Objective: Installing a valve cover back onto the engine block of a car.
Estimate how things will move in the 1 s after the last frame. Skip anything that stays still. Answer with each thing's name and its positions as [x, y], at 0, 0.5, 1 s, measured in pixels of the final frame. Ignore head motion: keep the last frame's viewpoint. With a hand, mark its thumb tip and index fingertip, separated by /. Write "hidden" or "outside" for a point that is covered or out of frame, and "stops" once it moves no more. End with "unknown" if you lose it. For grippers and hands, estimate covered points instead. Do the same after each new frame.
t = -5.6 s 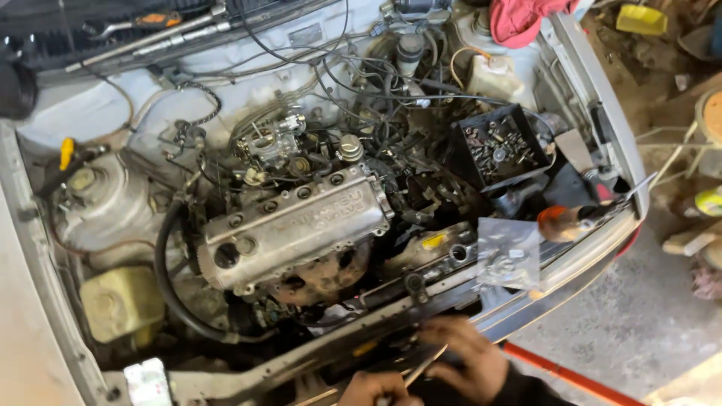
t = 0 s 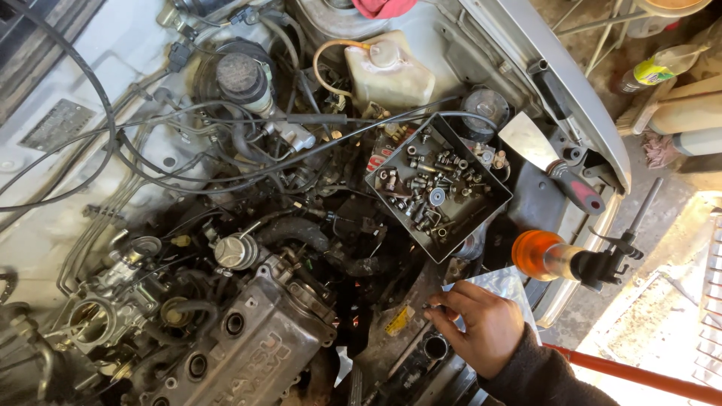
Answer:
small metal nut: [429, 308] [429, 315] [375, 370]
right hand: [430, 315]/[434, 305] [428, 325]/[432, 314] [376, 383]/[376, 364]

